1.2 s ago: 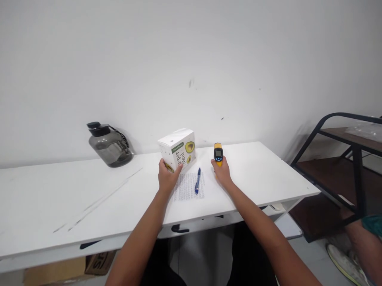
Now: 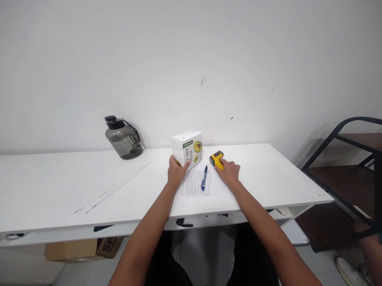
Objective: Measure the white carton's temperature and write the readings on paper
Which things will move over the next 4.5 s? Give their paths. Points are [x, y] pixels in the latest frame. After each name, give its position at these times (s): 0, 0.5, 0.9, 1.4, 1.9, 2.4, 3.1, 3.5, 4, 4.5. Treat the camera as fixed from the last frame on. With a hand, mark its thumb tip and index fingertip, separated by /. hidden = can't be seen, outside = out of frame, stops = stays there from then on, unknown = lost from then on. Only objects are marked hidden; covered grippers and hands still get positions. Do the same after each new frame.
blue pen: [204, 179] [204, 180] [207, 164] [226, 179] [223, 176] stops
right hand: [216, 166]/[219, 161] [209, 175]/[200, 175] [210, 167]/[206, 165] [218, 171]/[212, 178] [212, 175]/[216, 185] stops

